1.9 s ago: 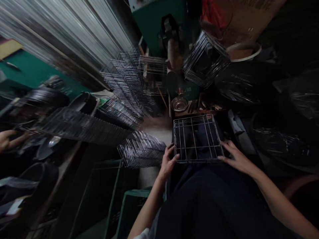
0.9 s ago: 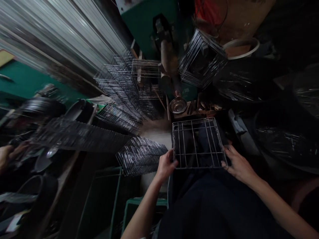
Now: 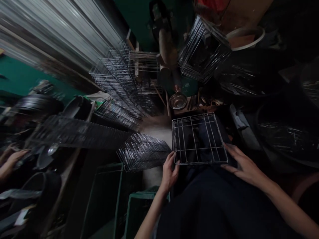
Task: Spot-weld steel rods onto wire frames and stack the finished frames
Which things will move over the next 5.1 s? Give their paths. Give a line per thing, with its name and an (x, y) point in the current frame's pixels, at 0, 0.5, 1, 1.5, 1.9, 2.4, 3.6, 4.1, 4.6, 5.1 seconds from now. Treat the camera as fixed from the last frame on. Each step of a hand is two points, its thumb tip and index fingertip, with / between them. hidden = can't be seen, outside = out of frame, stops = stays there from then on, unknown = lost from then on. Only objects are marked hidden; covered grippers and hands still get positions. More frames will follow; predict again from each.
rectangular wire basket frame: (199, 139) (199, 139) (200, 140) (200, 145) (204, 139) (203, 139) (197, 133) (200, 128) (195, 130) (182, 111)
bunch of short steel rods: hidden hidden hidden hidden hidden hidden outside outside outside (312, 86)
left hand: (179, 161)/(178, 152) (186, 164)/(180, 152) (183, 127)/(183, 109) (190, 128)/(193, 121) (189, 158)/(203, 123) (190, 149)/(194, 134) (191, 141)/(188, 128) (196, 137)/(192, 126) (191, 135)/(188, 123) (182, 119)/(176, 105)
right hand: (223, 162)/(221, 142) (219, 162)/(221, 140) (221, 160)/(224, 140) (223, 164)/(225, 143) (228, 141)/(223, 128) (234, 128)/(231, 119) outside outside outside (306, 86)/(310, 89)

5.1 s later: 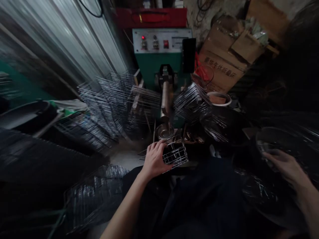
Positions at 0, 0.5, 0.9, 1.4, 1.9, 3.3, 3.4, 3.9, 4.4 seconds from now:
rectangular wire basket frame: (173, 155) (167, 152) (165, 150) (162, 147) (160, 145) (162, 140) (162, 138) (161, 135) (159, 132)
bunch of short steel rods: (267, 153) (189, 151) (182, 157) (178, 151) (174, 150) (176, 137) (176, 137) (175, 135) (186, 143)
left hand: (173, 163)/(169, 147) (167, 162)/(166, 144) (164, 160)/(164, 142) (160, 155)/(161, 138) (157, 152)/(159, 135) (159, 141)/(162, 128) (159, 139)/(162, 126) (157, 136)/(161, 122) (147, 143)/(142, 120)
right hand: (264, 153)/(266, 154) (182, 152)/(180, 154) (179, 154)/(171, 149) (173, 149)/(167, 144) (170, 147)/(164, 142) (171, 134)/(171, 135) (170, 134)/(171, 135) (171, 133)/(170, 134) (181, 143)/(181, 143)

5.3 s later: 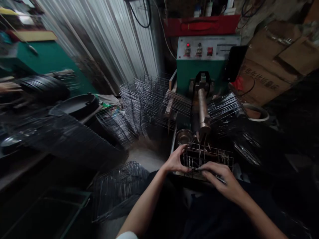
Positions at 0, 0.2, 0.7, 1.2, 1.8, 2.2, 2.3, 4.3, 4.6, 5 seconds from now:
rectangular wire basket frame: (207, 160) (216, 153) (217, 152) (216, 151) (212, 145) (212, 144) (213, 145) (199, 164) (209, 161) (212, 161)
bunch of short steel rods: (215, 175) (212, 169) (213, 169) (212, 167) (209, 154) (207, 154) (209, 156) (220, 172) (223, 171) (224, 172)
left hand: (190, 172)/(188, 145) (202, 167)/(197, 142) (204, 165)/(197, 141) (204, 164)/(197, 140) (200, 154)/(195, 134) (201, 154)/(195, 134) (201, 153)/(196, 134) (188, 174)/(184, 148) (200, 171)/(192, 145) (203, 171)/(195, 146)
right hand: (205, 173)/(199, 171) (205, 165)/(200, 162) (208, 164)/(200, 160) (207, 162)/(199, 159) (204, 151)/(201, 150) (204, 149)/(202, 149) (204, 148)/(203, 149) (212, 173)/(215, 173) (215, 170)/(216, 168) (214, 169)/(210, 170)

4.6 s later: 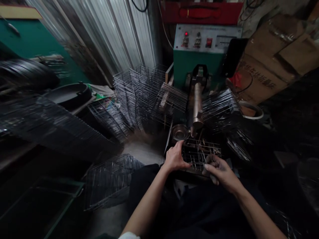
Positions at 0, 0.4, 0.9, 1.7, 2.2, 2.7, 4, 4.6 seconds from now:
rectangular wire basket frame: (200, 155) (203, 155) (210, 151) (207, 146) (204, 141) (201, 136) (186, 162) (210, 150)
bunch of short steel rods: (212, 165) (214, 166) (203, 166) (204, 161) (201, 148) (201, 143) (196, 174) (201, 162)
left hand: (191, 165)/(185, 140) (194, 165)/(188, 141) (196, 163)/(190, 139) (196, 156)/(190, 135) (193, 148)/(188, 129) (193, 142)/(187, 123) (170, 171)/(167, 146) (195, 162)/(191, 138)
right hand: (205, 164)/(206, 163) (204, 163)/(201, 164) (203, 163)/(192, 156) (199, 154)/(191, 150) (196, 145)/(194, 144) (198, 137)/(196, 138) (198, 182)/(190, 174) (202, 162)/(193, 156)

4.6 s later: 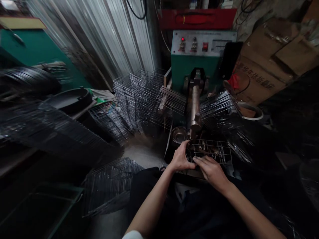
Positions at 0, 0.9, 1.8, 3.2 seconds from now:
rectangular wire basket frame: (209, 153) (208, 149) (202, 148) (198, 144)
bunch of short steel rods: (200, 165) (199, 160) (200, 146) (199, 145)
left hand: (194, 164)/(190, 140) (193, 159)/(189, 136) (192, 149)/(188, 131) (191, 150)/(187, 130)
right hand: (201, 165)/(192, 159) (197, 158)/(189, 155) (196, 146)/(195, 143) (195, 146)/(196, 142)

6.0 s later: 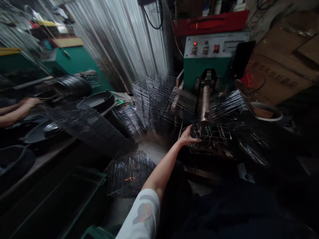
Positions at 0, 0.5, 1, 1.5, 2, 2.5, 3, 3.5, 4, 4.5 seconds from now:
rectangular wire basket frame: (210, 138) (208, 136) (209, 136) (209, 136) (208, 136) (206, 143) (203, 151) (202, 150) (201, 146) (198, 141)
bunch of short steel rods: hidden hidden (304, 227) (298, 214) (288, 200) (273, 177) (213, 153) (210, 153) (208, 145) (209, 139)
left hand: (200, 141)/(194, 124) (199, 146)/(192, 126) (192, 155)/(180, 135) (193, 153)/(182, 133) (198, 146)/(189, 125) unknown

